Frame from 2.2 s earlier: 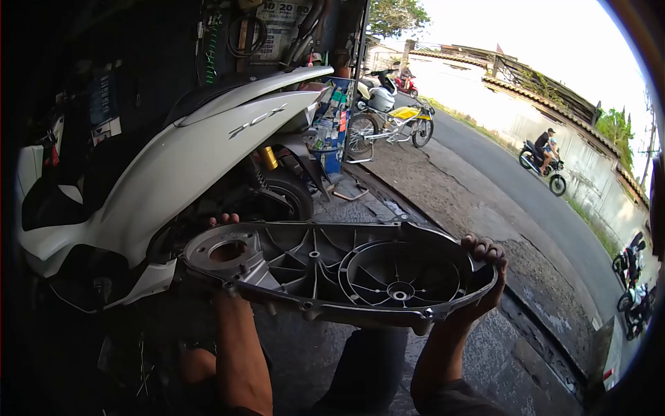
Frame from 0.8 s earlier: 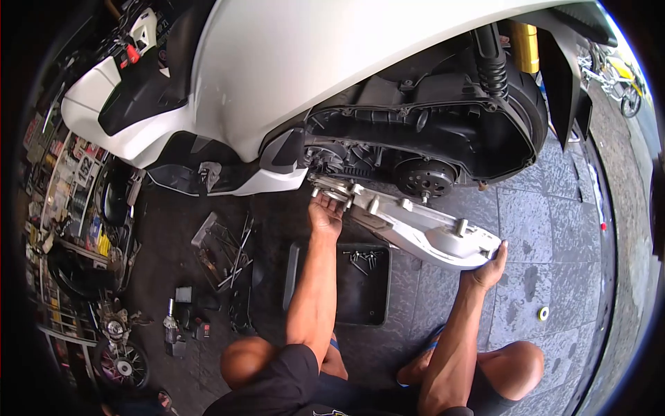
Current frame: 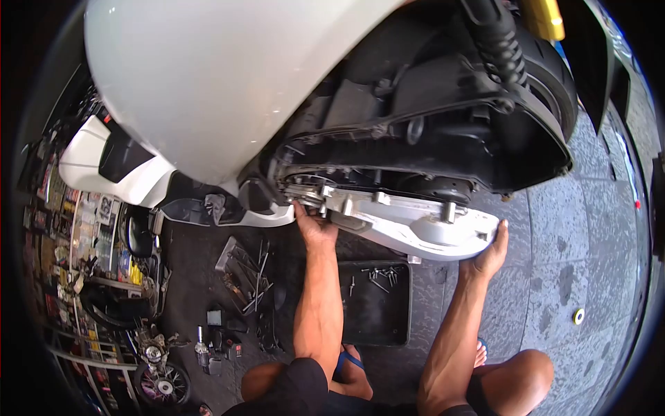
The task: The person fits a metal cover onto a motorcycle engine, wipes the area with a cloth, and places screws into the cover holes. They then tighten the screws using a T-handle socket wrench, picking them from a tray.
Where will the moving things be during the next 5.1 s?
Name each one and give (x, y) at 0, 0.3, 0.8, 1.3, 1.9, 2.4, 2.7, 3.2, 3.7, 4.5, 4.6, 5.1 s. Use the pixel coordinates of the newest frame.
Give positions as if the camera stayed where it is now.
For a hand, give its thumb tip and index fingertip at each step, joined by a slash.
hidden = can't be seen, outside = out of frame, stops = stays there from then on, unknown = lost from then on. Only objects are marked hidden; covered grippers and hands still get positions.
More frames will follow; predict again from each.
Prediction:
silver metal engine cover: (395, 223) (394, 215) (391, 203) (389, 202) (388, 201) (388, 200) (389, 200) (393, 199) (390, 195) (395, 197) stops
right hand: (506, 221)/(492, 213) (501, 212)/(489, 207) (501, 197)/(490, 187) (504, 194)/(494, 177) (505, 199)/(497, 186) (523, 205)/(501, 183) (526, 202)/(503, 184) (529, 201)/(502, 184) (527, 200)/(503, 176) (522, 191)/(502, 172) stops

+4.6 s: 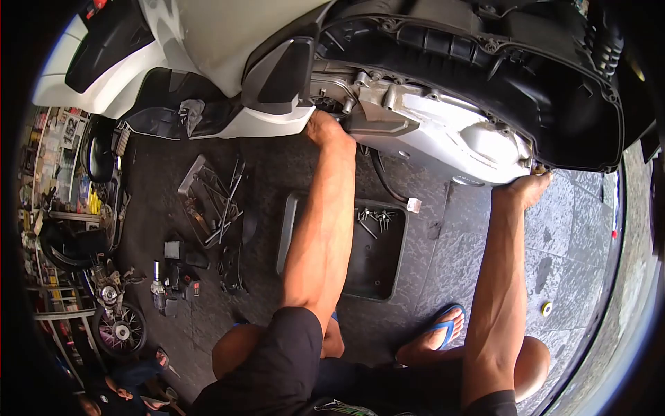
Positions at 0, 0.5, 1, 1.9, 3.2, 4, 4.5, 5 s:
left hand: (301, 101)/(314, 97) (314, 107)/(316, 105) (311, 102)/(313, 104) (315, 104)/(312, 103) (312, 106)/(314, 103) (312, 100)/(308, 101) stops
right hand: (552, 169)/(536, 146) (555, 170)/(535, 145) (548, 172)/(532, 146) (551, 175)/(534, 149) (552, 166)/(536, 138) (555, 184)/(533, 148) (550, 191)/(532, 153) (550, 196)/(533, 166)

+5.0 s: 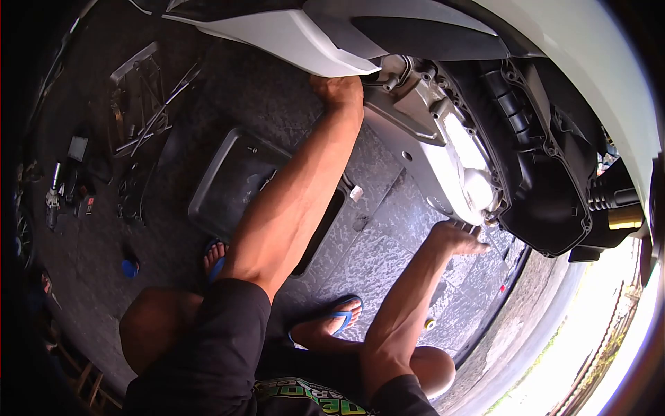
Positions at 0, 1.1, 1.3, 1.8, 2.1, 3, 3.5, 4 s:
left hand: (345, 52)/(339, 51) (351, 60)/(337, 54) (351, 66)/(332, 57) (348, 67)/(339, 62) (337, 65)/(332, 64) (406, 205)/(394, 212) (162, 88)/(147, 91) (183, 298)/(180, 298)
right hand: (490, 247)/(484, 216) (316, 297)/(321, 279) (345, 205)/(356, 186) (350, 229)/(366, 211) (370, 228)/(382, 202) (429, 291)/(446, 266) (359, 298)/(368, 257) (365, 278)/(374, 241)

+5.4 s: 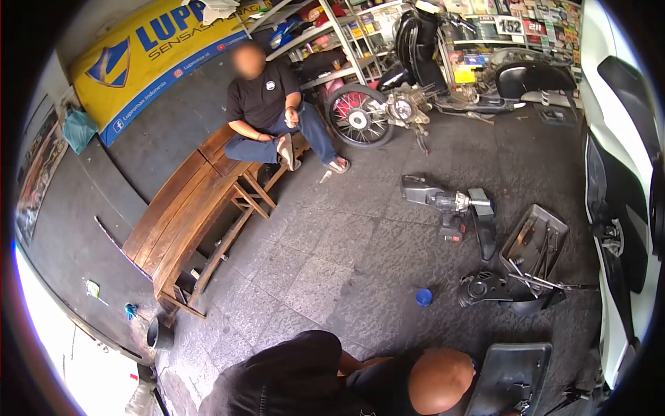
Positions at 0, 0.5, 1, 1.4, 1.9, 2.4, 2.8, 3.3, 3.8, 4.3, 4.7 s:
left hand: (430, 373)/(434, 372) (426, 374)/(430, 371) (483, 390)/(486, 381) (465, 383)/(466, 375) (486, 363)/(479, 356) (543, 266)/(534, 271) (571, 364)/(576, 357) (545, 390)/(555, 380) (542, 389)/(553, 379) (541, 388)/(550, 377) (541, 386)/(548, 374)
right hand: (514, 409)/outside (514, 396)/(515, 401) (518, 392)/(518, 394) (520, 383)/(522, 385) (542, 396)/(541, 397) unknown

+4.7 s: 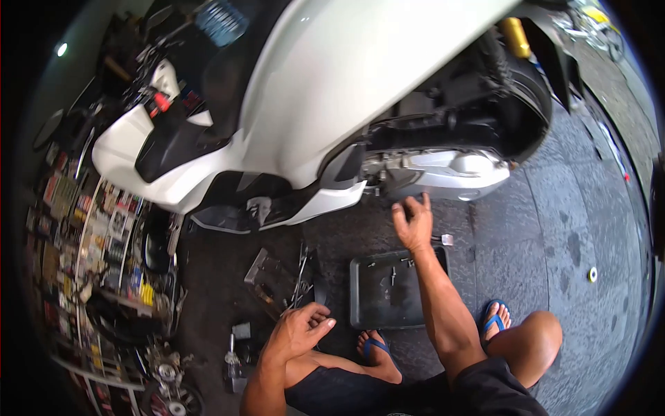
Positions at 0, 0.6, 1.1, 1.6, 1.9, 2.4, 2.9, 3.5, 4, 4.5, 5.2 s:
grey cloth rag: (259, 209) (259, 209) (259, 209) (259, 205) (250, 215) (219, 257) (369, 219) (286, 275) (340, 255) (384, 144) (483, 151)
left hand: (333, 319)/(326, 311) (337, 356)/(326, 341) (261, 329)/(266, 323) (268, 205)/(251, 203) (249, 215)/(245, 217) (213, 256)/(213, 247) (393, 285)/(354, 211) (247, 256)/(273, 242) (326, 232)/(356, 229) (409, 307)/(409, 276) (378, 320)/(387, 289)
right hand: (397, 202)/(402, 208) (384, 258)/(389, 247) (407, 285)/(408, 264) (460, 244)/(455, 203) (499, 265)/(502, 225) (489, 293)/(499, 292) (373, 204)/(357, 199) (299, 284)/(292, 271) (344, 267)/(343, 225) (378, 154)/(374, 139) (483, 144)/(492, 140)

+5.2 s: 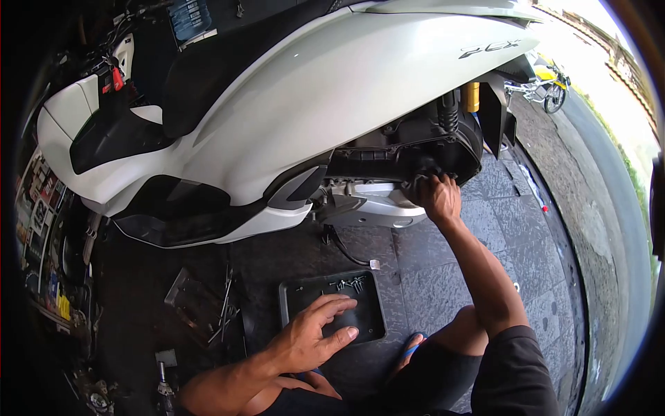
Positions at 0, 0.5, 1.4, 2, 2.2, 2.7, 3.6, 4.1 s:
grey cloth rag: (423, 185) (408, 214) (302, 297) (308, 290) (315, 282) (325, 266) (267, 274) (171, 282)
left hand: (355, 329)/(354, 302) (367, 314)/(360, 283) (294, 261)/(319, 260) (293, 265)/(315, 265) (306, 273)/(323, 263) (318, 291)/(301, 275) (142, 216)/(152, 222) unknown
right hand: (425, 179)/(431, 177) (415, 203)/(424, 196) (330, 312)/(330, 284) (334, 310)/(338, 289) (338, 296)/(337, 275) (358, 296)/(372, 292) (432, 254)/(429, 245) outside

